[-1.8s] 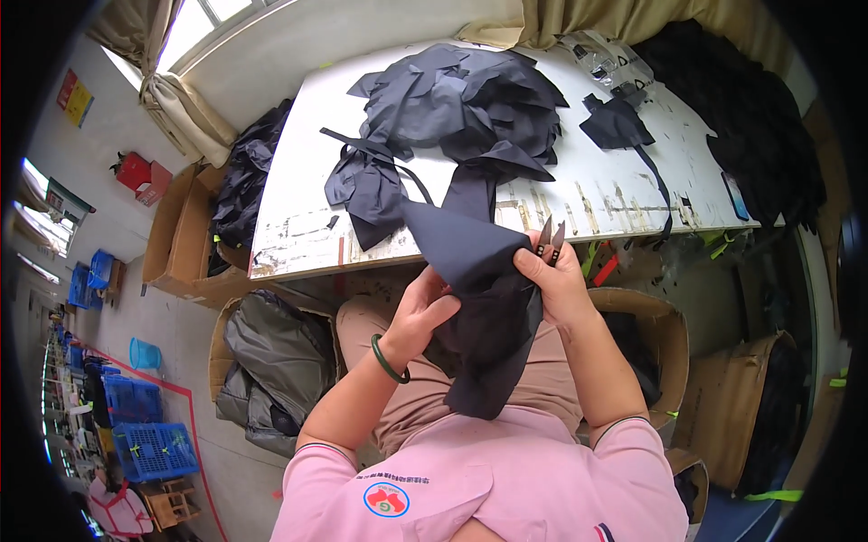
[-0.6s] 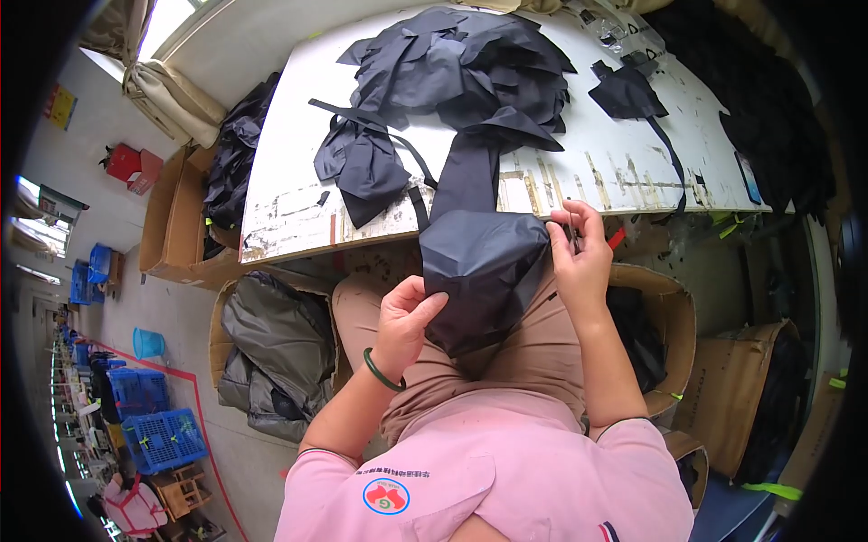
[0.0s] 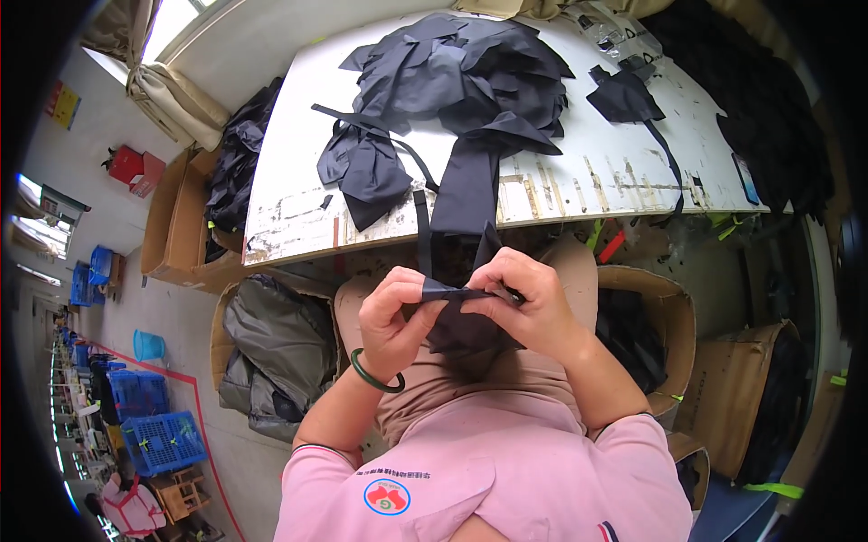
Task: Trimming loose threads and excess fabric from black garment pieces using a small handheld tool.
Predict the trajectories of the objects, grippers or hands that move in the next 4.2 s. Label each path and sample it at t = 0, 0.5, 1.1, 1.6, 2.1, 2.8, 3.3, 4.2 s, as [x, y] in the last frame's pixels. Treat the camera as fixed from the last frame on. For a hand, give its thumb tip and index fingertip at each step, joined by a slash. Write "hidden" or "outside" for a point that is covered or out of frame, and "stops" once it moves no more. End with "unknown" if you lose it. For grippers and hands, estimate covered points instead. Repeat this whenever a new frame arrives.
black-handled thread snips: [507, 293] [563, 239] [506, 287] [497, 287] [489, 285] [489, 275] [470, 308] [479, 311]
black fabric piece with strap: [465, 312] [457, 290] [467, 307] [471, 331] [474, 331] [461, 321] [453, 301] [460, 304]
left hand: [441, 302]/[435, 300] [401, 282]/[392, 280] [443, 304]/[419, 256] [444, 297]/[447, 283] [455, 319]/[460, 305] [439, 298]/[434, 291] [447, 305]/[439, 294] [454, 319]/[450, 311]
right hand: [472, 306]/[483, 284] [543, 245]/[554, 236] [475, 298]/[481, 278] [469, 307]/[479, 289] [468, 305]/[480, 291] [479, 294]/[485, 286] [451, 332]/[478, 325] [459, 329]/[472, 319]

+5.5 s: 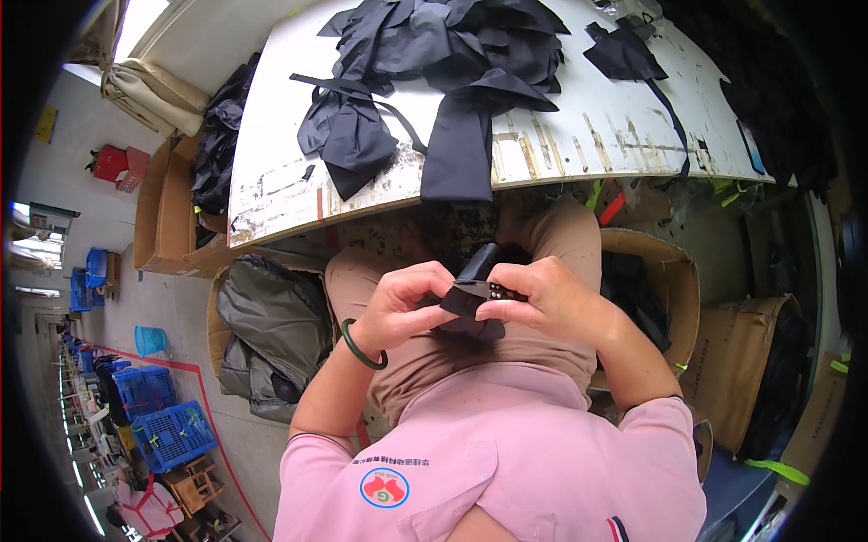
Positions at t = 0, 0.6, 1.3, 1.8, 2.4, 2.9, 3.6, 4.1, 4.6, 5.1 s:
black-handled thread snips: [491, 290] [497, 314] [487, 321] [484, 323] [482, 325] [500, 281] [492, 288] [493, 284] [489, 288] [503, 302]
black fabric piece with strap: [469, 306] [460, 352] [459, 360] [458, 360] [457, 364] [455, 324] [460, 307] [461, 311] [462, 312] [465, 329]
left hand: [451, 317]/[457, 309] [435, 339]/[440, 335] [434, 344]/[442, 343] [438, 347]/[444, 344] [443, 347]/[450, 344] [454, 295]/[461, 285] [456, 286]/[461, 276] [462, 287]/[462, 283] [464, 294]/[466, 289] [439, 310]/[447, 302]
right hand: [485, 316]/[510, 299] [496, 348]/[514, 317] [491, 346]/[508, 317] [490, 352]/[509, 320] [488, 354]/[508, 325] [492, 315]/[515, 290] [485, 315]/[508, 289] [485, 312]/[509, 294] [481, 311]/[503, 290] [500, 329]/[520, 304]

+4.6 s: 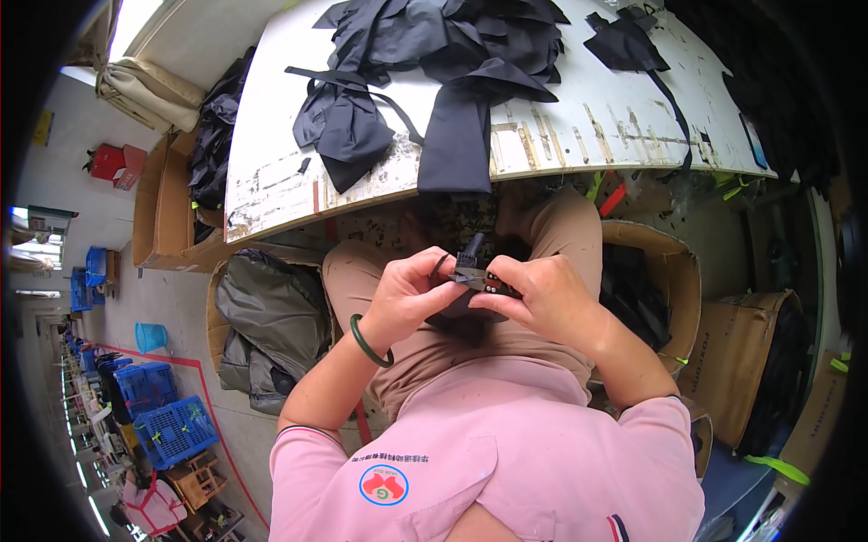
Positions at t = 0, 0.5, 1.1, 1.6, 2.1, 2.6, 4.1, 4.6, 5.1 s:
black-handled thread snips: [487, 282] [502, 296] [498, 268] [595, 262] [711, 311] [659, 260] [561, 184] [519, 266] [486, 240]
black fabric piece with strap: [460, 306] [463, 323] [471, 332] [516, 319] [622, 300] hidden hidden hidden hidden
black fabric piece with strap: [461, 127] [461, 127] [461, 127] [461, 127] [465, 134] [488, 203] [461, 225] [452, 256] [455, 275]
left hand: [461, 288]/[464, 282] [436, 304]/[445, 296] [446, 314]/[459, 304] [534, 297]/[534, 293] [478, 90]/[466, 54] [466, 138]/[484, 137] [414, 251]/[391, 205] [425, 251]/[423, 222] [430, 256]/[431, 241]
right hand: [479, 306]/[502, 284] [499, 323]/[518, 297] [488, 297]/[504, 281] [579, 281]/[572, 273] [701, 313]/[704, 314] [644, 248]/[644, 240] [542, 189]/[546, 214] [475, 260]/[478, 214] [467, 261]/[477, 238]

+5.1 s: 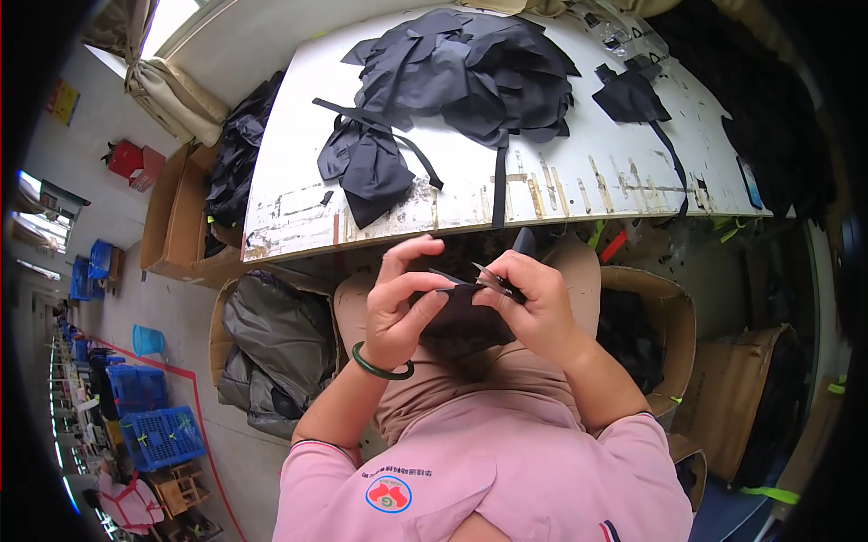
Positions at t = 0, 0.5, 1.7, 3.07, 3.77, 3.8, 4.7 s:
black-handled thread snips: [498, 282] [495, 276] [470, 297] [469, 315] [493, 317] [493, 317] [498, 333]
black fabric piece with strap: [468, 312] [481, 321] [437, 295] [454, 295] [470, 332] [470, 332] [472, 361]
left hand: [447, 293]/[449, 280] [463, 312]/[471, 289] [432, 298]/[427, 292] [451, 323]/[447, 313] [454, 335]/[454, 329] [455, 335]/[455, 330] [447, 353]/[453, 350]
right hand: [479, 299]/[490, 280] [482, 292]/[499, 282] [461, 315]/[469, 317] [452, 332]/[472, 330] [485, 342]/[509, 332] [486, 344]/[511, 332] [496, 359]/[516, 342]

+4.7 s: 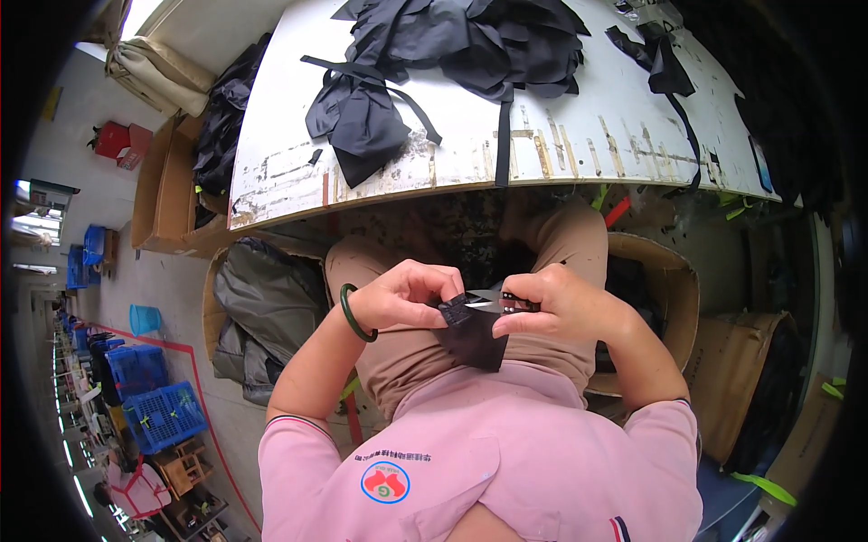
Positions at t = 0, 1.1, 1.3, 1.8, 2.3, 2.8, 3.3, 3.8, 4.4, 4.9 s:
black-handled thread snips: [502, 302] [486, 322] [505, 292] [494, 282] [494, 286] [539, 263] [714, 356] [702, 145] [679, 116] [673, 114]
black fabric piece with strap: [473, 335] [467, 351] [460, 331] [470, 297] [469, 304] [502, 294] [616, 329] hidden hidden hidden
black fabric piece with strap: [662, 64] [662, 64] [662, 64] [662, 64] [662, 64] [662, 64] [662, 64] [662, 64] outside outside
small bunch of black strapped fabric: [355, 122] [355, 122] [355, 122] [355, 122] [355, 122] [355, 122] [356, 117] [426, 93] [364, 83] outside
left hand: [445, 325]/[453, 321] [452, 347]/[459, 344] [462, 313]/[467, 308] [463, 287]/[468, 278] [468, 293]/[470, 284] [507, 299]/[516, 284] [382, 139]/[362, 114] [448, 97]/[431, 56] [312, 69]/[308, 60] [491, 3]/outside
right hand: [499, 332]/[521, 312] [495, 351]/[514, 323] [496, 327]/[523, 304] [485, 311]/[516, 292] [486, 310]/[518, 293] [520, 289]/[536, 271] [704, 352]/[710, 352] [696, 139]/[693, 136] [673, 117]/[674, 111] [671, 115]/[670, 110]

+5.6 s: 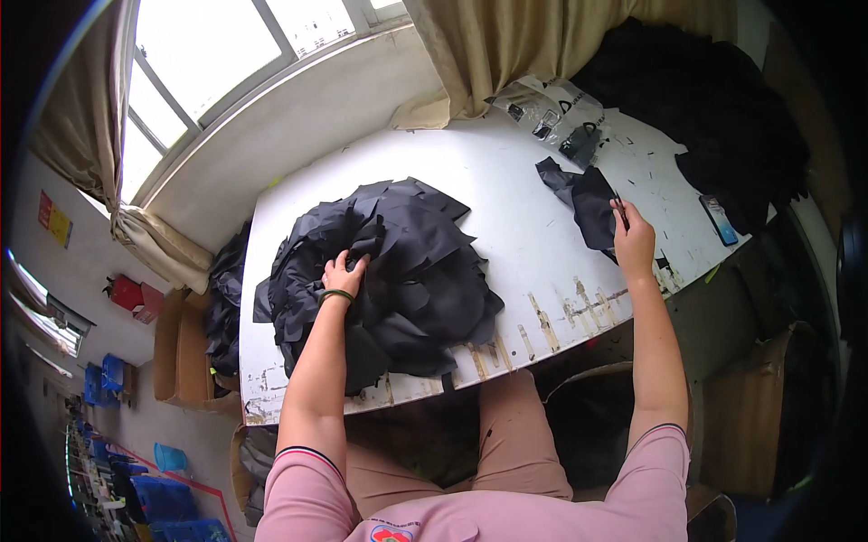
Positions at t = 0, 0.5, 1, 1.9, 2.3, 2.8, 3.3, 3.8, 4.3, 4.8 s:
black-handled thread snips: [621, 211] [310, 304] [405, 416] [426, 437] [402, 432] [378, 423] [456, 400] [419, 473] [433, 456] [432, 462]
black fabric piece with strap: [591, 206] [378, 424] [349, 414] [370, 455] [352, 434] [326, 414] [387, 454] [403, 448] [400, 487] [404, 495]
large pile of black fabric pieces: [377, 282] [346, 310] stops
left hand: [368, 258]/[343, 251] [472, 401]/[444, 321] [321, 469]/[318, 453] [331, 441]/[350, 425] [406, 455]/[381, 428] [365, 457]/[345, 428] [375, 459]/[375, 445] [396, 461]/[360, 434] [388, 467]/[388, 461] [405, 482]/[406, 471]
right hand: [619, 212]/[618, 205] [294, 392]/[268, 359] unknown

